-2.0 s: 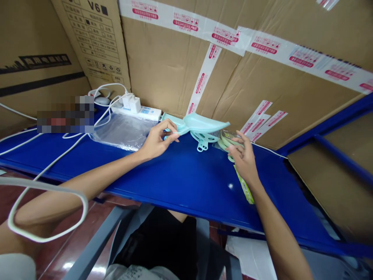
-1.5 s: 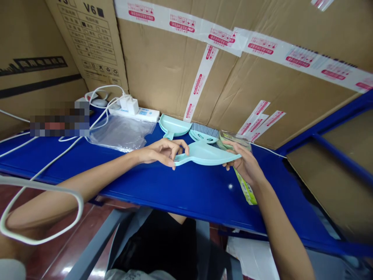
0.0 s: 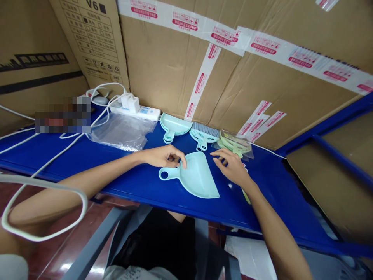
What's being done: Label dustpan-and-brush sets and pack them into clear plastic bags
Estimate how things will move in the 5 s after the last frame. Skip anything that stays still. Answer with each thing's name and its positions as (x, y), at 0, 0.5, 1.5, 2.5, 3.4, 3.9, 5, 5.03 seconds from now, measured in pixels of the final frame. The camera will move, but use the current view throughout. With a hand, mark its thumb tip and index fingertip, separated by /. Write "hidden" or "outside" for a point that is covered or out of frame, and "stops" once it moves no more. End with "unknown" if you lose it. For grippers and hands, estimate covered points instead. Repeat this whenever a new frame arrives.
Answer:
light blue dustpan: (196, 174) (197, 175) (194, 168) (194, 167) (189, 170) (189, 170) (184, 176) (183, 176)
light blue hand brush: (204, 134) (204, 134) (204, 134) (206, 137) (196, 140) (193, 161) (192, 170) (192, 170)
left hand: (181, 167)/(185, 169) (178, 176)/(183, 173) (179, 180)/(183, 172) (179, 179)/(183, 172) (182, 134)/(180, 128) (184, 144)/(185, 135) (183, 153)/(190, 151) (183, 153)/(190, 152)
right hand: (214, 157)/(209, 157) (208, 160)/(203, 151) (207, 158)/(205, 150) (210, 153)/(211, 155) (206, 170)/(205, 171) (199, 193)/(197, 193) (194, 189)/(186, 175) (193, 189)/(185, 175)

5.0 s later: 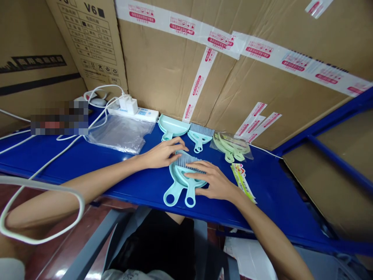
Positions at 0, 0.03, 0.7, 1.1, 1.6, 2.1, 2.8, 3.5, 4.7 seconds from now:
light blue dustpan: (181, 176) (181, 176) (181, 175) (183, 175) (186, 174) (187, 173) (188, 171) (183, 169) (181, 169)
light blue hand brush: (190, 170) (189, 170) (191, 169) (188, 170) (188, 170) (189, 169) (190, 168) (183, 166) (181, 166)
left hand: (181, 154)/(188, 152) (181, 154)/(188, 152) (173, 153)/(183, 157) (175, 154)/(183, 157) (175, 155)/(183, 158) (175, 155)/(183, 159) (177, 155)/(183, 160) (168, 144)/(173, 139) (169, 138)/(174, 141)
right hand: (192, 190)/(184, 176) (191, 190)/(183, 175) (194, 180)/(187, 172) (183, 200)/(179, 177) (188, 184)/(178, 179) (183, 188)/(179, 179) (187, 188)/(181, 181) (193, 181)/(179, 180) (191, 181)/(182, 179)

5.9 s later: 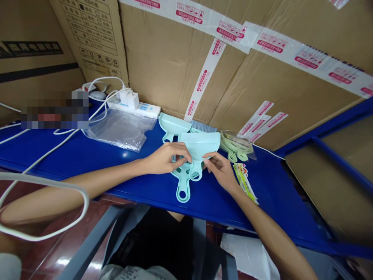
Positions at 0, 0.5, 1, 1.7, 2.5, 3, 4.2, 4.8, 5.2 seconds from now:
light blue dustpan: (198, 148) (206, 145) (226, 137) (227, 137) (222, 138) hidden (182, 117) (183, 120) (197, 136)
light blue hand brush: (203, 128) (203, 128) (203, 128) (203, 128) (203, 128) (203, 128) (203, 128) (218, 134) (233, 140)
left hand: (187, 159)/(192, 165) (175, 148)/(184, 141) (167, 142)/(174, 137) (166, 141)/(175, 138) (168, 141)/(176, 138) (181, 145)/(186, 130) (181, 138)/(183, 128) (182, 140)/(185, 132) (183, 151)/(192, 145)
right hand: (204, 160)/(203, 159) (214, 154)/(213, 152) (232, 149)/(231, 148) (237, 149)/(231, 147) (233, 150)/(226, 147) unknown

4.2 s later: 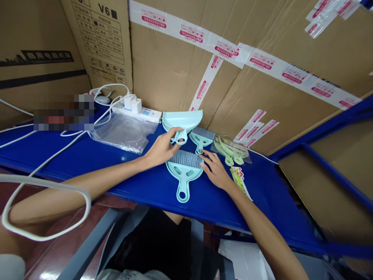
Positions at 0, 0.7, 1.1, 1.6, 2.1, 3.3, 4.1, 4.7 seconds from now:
light blue dustpan: (182, 122) (183, 126) (196, 140) (197, 159) (195, 159) (199, 163) (198, 164) (199, 168)
light blue hand brush: (201, 138) (214, 140) (225, 142) (200, 154) (198, 156) (200, 160) (201, 159) (201, 163)
left hand: (182, 142)/(183, 132) (182, 144)/(185, 136) (183, 154)/(191, 148) (181, 159)/(195, 152) (181, 157)/(193, 154) (187, 157)/(189, 154) (184, 158)/(184, 160) (183, 160)/(184, 165)

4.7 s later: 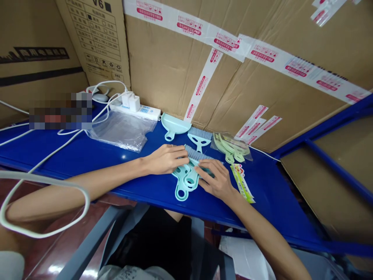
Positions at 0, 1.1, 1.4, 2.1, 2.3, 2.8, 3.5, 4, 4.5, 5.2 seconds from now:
light blue dustpan: (182, 174) (182, 174) (182, 174) (182, 174) (182, 174) (182, 174) (184, 168) (175, 170) (171, 172) (171, 172)
light blue hand brush: (182, 173) (182, 173) (182, 173) (182, 173) (182, 173) (182, 173) (185, 165) (175, 167) (171, 169) (171, 169)
light blue dustpan: (198, 166) (196, 164) (196, 163) (196, 159) (196, 158) (196, 159) (207, 157) (206, 157) (204, 164) (207, 167)
light blue hand brush: (200, 161) (196, 160) (196, 158) (196, 154) (197, 153) (197, 154) (207, 153) (207, 154) (206, 161) (208, 163)
left hand: (182, 158)/(183, 163) (186, 161)/(183, 164) (186, 162)/(184, 163) (186, 159)/(185, 159) (186, 158)/(184, 159) (186, 158)/(184, 159) (188, 164)/(182, 163) (186, 163)/(176, 164) (183, 158)/(176, 158) (184, 162)/(189, 156)
right hand: (197, 174)/(193, 170) (197, 174)/(192, 175) (199, 173)/(196, 179) (199, 173)/(203, 180) (200, 171)/(206, 180) (200, 172)/(198, 168) (210, 163)/(207, 152) (210, 166)/(204, 155) (206, 171)/(194, 160) (213, 181)/(187, 167)

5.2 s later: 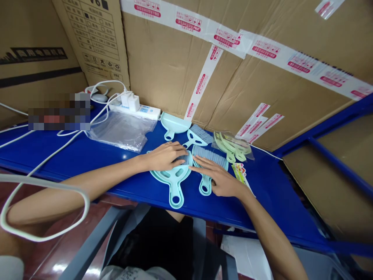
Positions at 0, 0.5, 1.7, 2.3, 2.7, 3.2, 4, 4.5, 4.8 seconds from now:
left hand: (185, 162)/(189, 155) (186, 171)/(193, 156) (185, 170)/(193, 156) (181, 169)/(193, 156) stops

